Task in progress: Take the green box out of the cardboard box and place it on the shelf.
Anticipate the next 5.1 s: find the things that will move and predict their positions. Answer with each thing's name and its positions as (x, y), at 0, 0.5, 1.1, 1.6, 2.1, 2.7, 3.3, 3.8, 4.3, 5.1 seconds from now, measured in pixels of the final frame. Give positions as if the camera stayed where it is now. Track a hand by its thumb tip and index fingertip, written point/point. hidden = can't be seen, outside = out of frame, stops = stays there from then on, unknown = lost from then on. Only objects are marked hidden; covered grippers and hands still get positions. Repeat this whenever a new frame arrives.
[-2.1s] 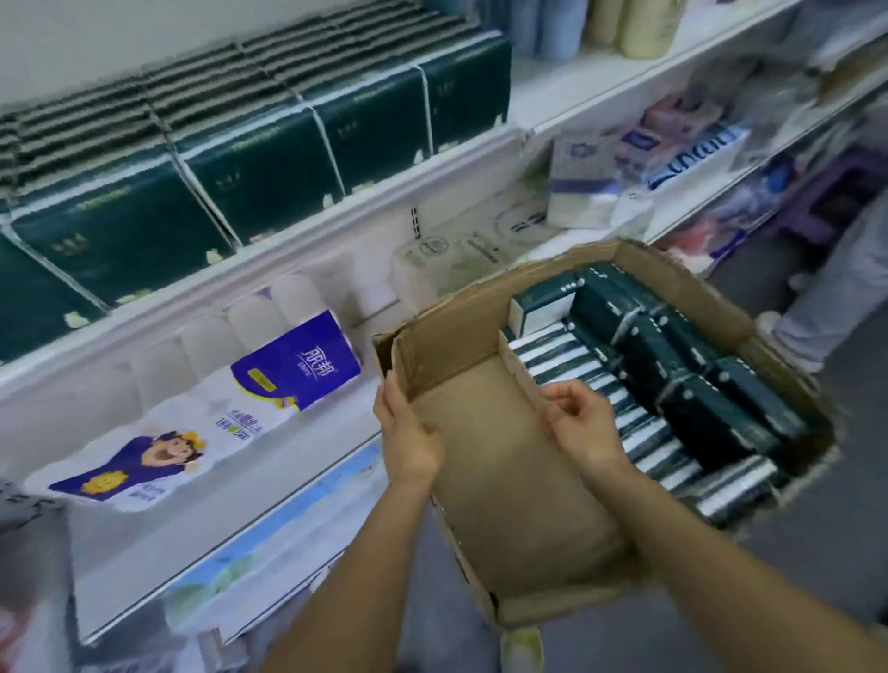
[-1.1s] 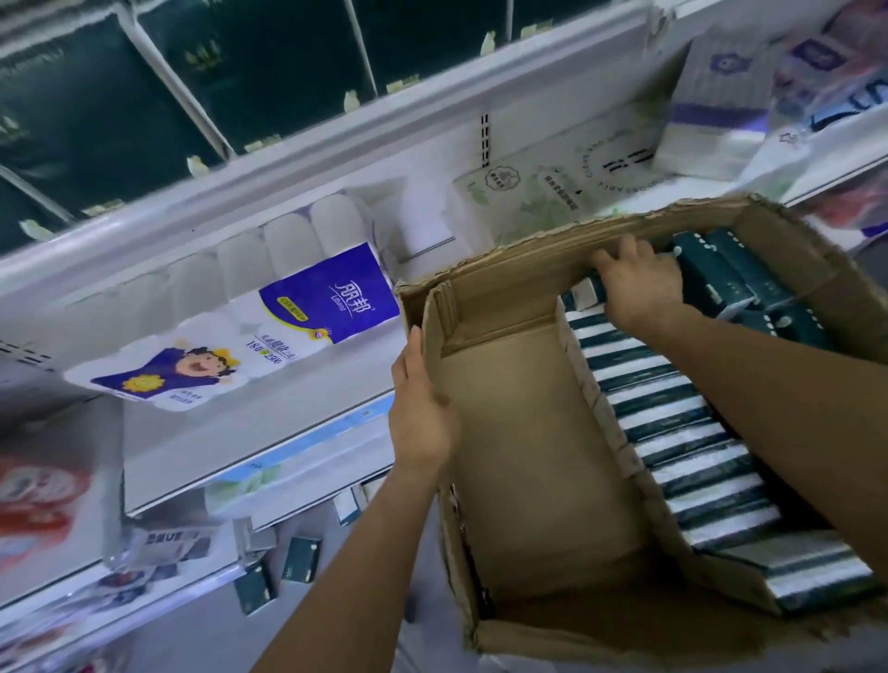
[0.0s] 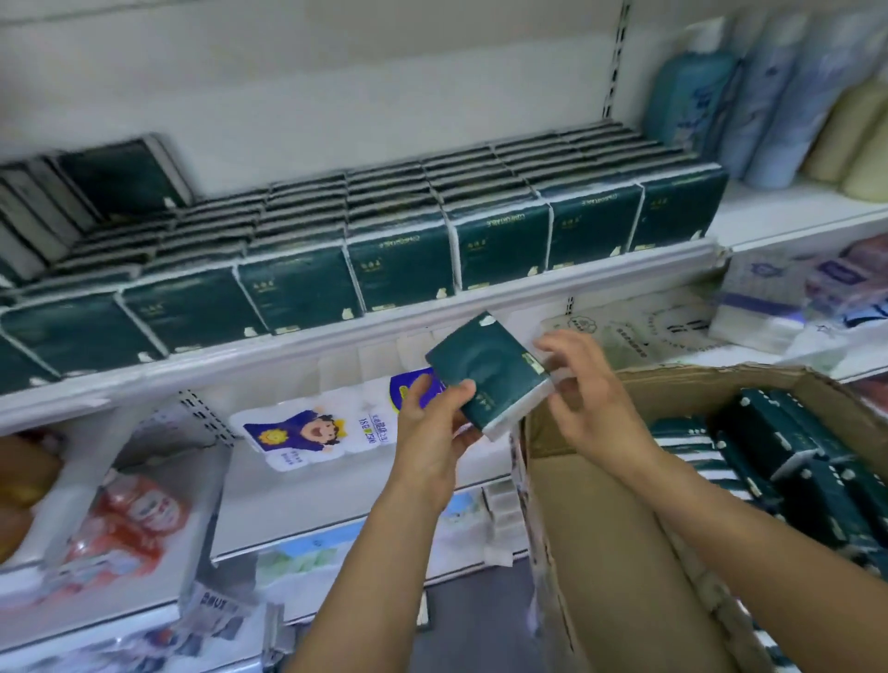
green tissue pack: (488, 372) (304, 353) outside outside outside outside stops
left hand: (470, 386)/(443, 371) (285, 348)/(260, 288) outside outside outside outside (369, 348)/(383, 332) (567, 464)/(533, 430) (557, 470)/(534, 433) (541, 478)/(526, 434)
right hand: (552, 387)/(536, 347) (318, 301)/(320, 292) (27, 254)/(50, 247) outside outside outside (407, 285)/(404, 293) (659, 480)/(657, 483) (722, 518)/(702, 507) (713, 520)/(695, 508)

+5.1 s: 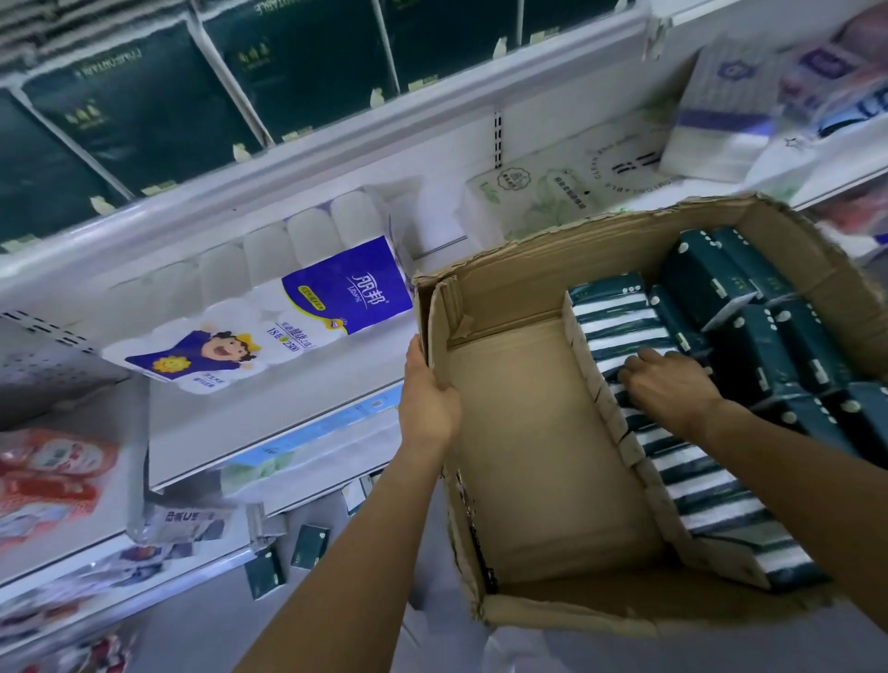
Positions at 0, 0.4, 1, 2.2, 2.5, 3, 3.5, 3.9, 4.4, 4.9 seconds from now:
green tissue pack: hidden (613, 393) (524, 327) outside outside outside outside outside stops
left hand: (446, 374)/(427, 327) (443, 374)/(423, 329) (404, 346)/(396, 322) outside outside outside outside outside (305, 264)/(321, 238) (449, 408)/(428, 364)
right hand: (639, 386)/(624, 375) (617, 385)/(608, 376) (536, 282)/(534, 271) outside outside outside outside outside (357, 161)/(334, 156) (538, 461)/(532, 453)

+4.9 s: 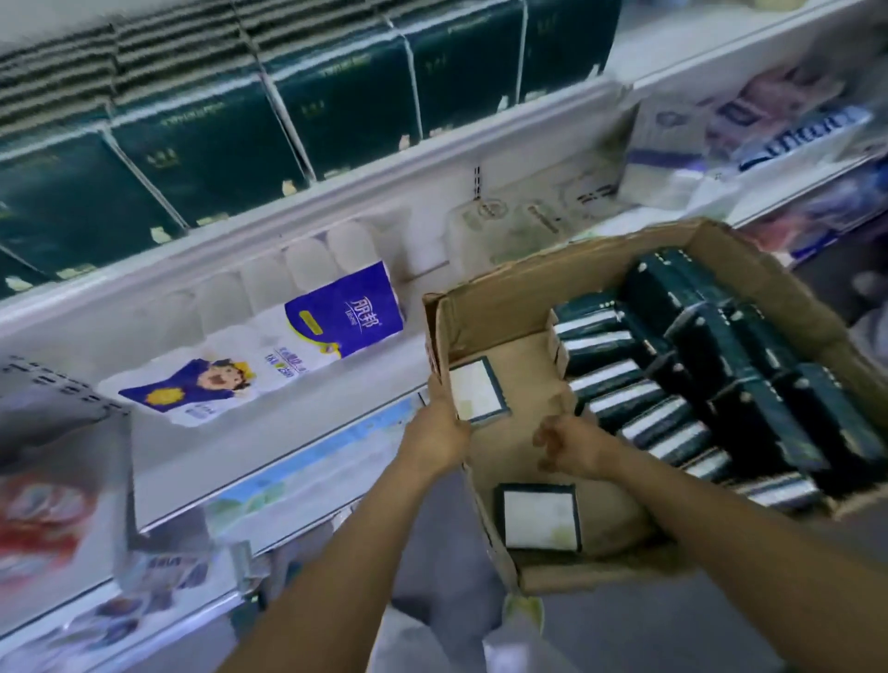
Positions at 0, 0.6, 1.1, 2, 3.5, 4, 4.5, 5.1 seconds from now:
green tissue pack: (538, 518) (544, 523) (514, 341) (147, 187) outside outside stops
left hand: (469, 411)/(443, 374) (467, 417)/(442, 370) (446, 322)/(468, 352) (68, 224)/outside outside outside (453, 356)/(430, 323) (457, 392)/(439, 363)
right hand: (545, 458)/(540, 450) (543, 524)/(551, 492) (542, 368)/(545, 333) (210, 172)/(212, 158) outside outside (490, 263)/(495, 294) (479, 398)/(501, 398)

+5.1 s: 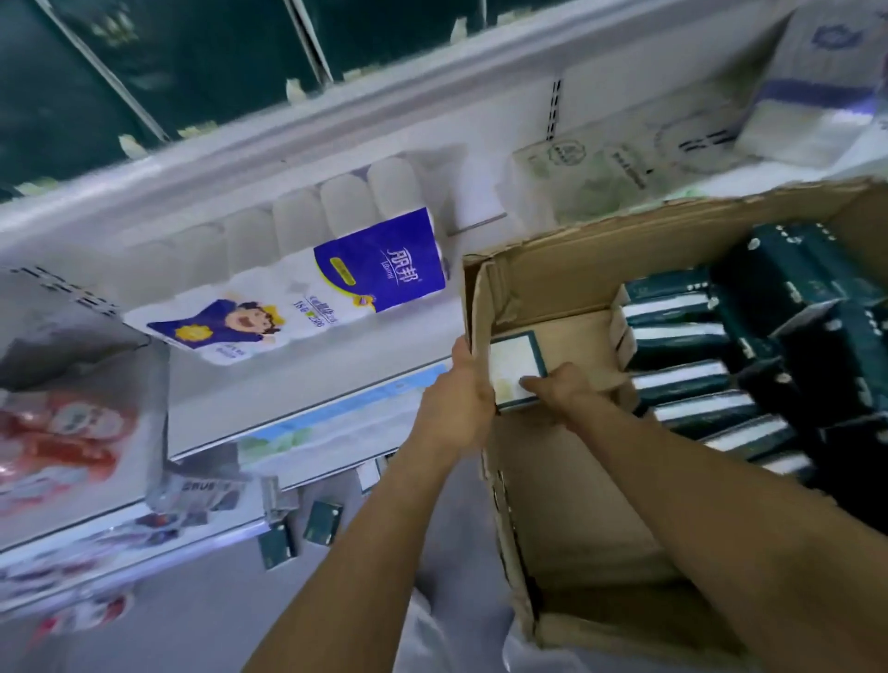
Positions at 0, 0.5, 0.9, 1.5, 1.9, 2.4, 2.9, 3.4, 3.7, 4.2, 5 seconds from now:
green tissue pack: (515, 369) (539, 360) (568, 260) (285, 154) outside outside outside outside stops
green tissue pack: hidden hidden hidden hidden hidden hidden hidden hidden hidden outside (835, 373)
left hand: (492, 376)/(475, 337) (486, 375)/(471, 336) (452, 259)/(490, 284) (194, 207)/(159, 153) outside outside outside outside (42, 71)/(46, 7) (530, 402)/(469, 365) (532, 443)/(497, 401)
right hand: (519, 378)/(544, 380) (544, 362)/(566, 360) (613, 312)/(617, 255) (361, 119)/(357, 117) outside outside outside outside outside (692, 353)/(690, 376) (831, 378)/(864, 360)

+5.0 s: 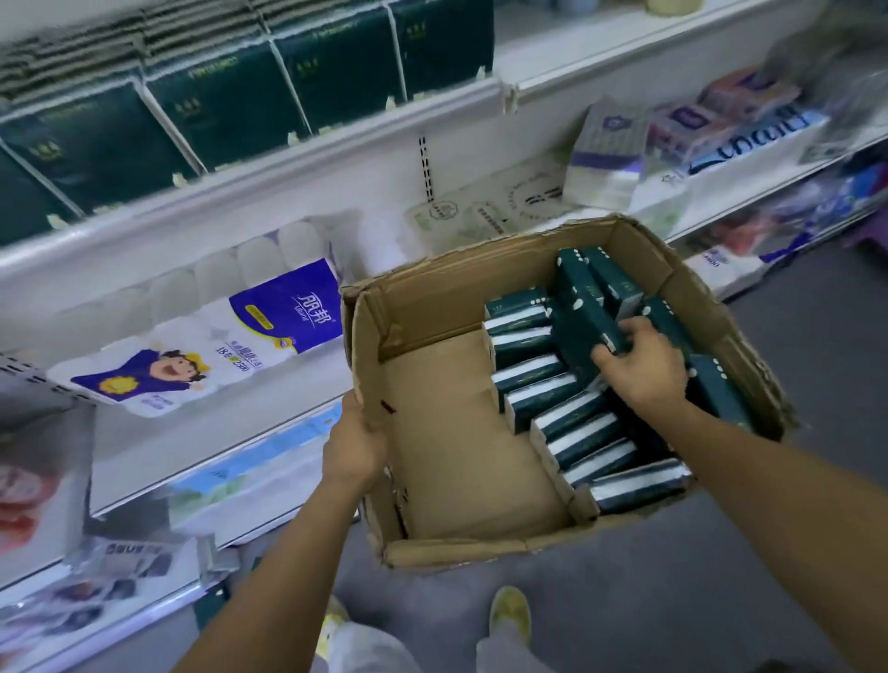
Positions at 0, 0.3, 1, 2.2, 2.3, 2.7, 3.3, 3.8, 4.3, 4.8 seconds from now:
green tissue pack: (588, 340) (524, 344) (294, 261) outside outside outside outside stops
green tissue pack: hidden hidden hidden hidden hidden hidden hidden (563, 374) (660, 405) (624, 372)
left hand: (383, 415)/(368, 395) (372, 416)/(364, 396) (247, 302)/(251, 291) outside outside outside outside (356, 380)/(336, 343) (400, 395)/(373, 345) (399, 389)/(366, 347)
right hand: (599, 347)/(622, 333) (549, 340)/(551, 329) (292, 318)/(299, 288) outside outside outside outside (415, 334)/(406, 339) (587, 378)/(593, 366) (611, 376)/(639, 352)

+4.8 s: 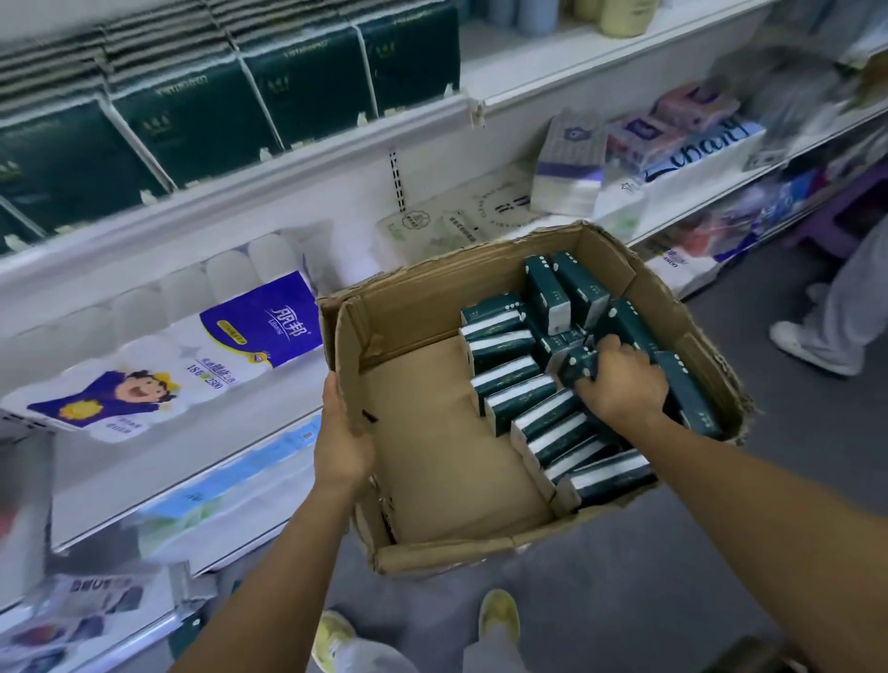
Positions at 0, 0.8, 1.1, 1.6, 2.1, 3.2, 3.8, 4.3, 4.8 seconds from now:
green tissue pack: (594, 369) (322, 314) (150, 306) outside outside outside hidden hidden hidden
left hand: (378, 398)/(343, 358) (246, 384)/(217, 347) (115, 360)/(113, 327) outside outside outside (282, 290)/(290, 277) (443, 292)/(445, 275) (470, 272)/(471, 231)
right hand: (582, 374)/(607, 350) (389, 325)/(390, 311) (255, 289)/(269, 288) outside outside outside (374, 302)/(369, 297) (521, 358)/(521, 351) (594, 377)/(608, 366)

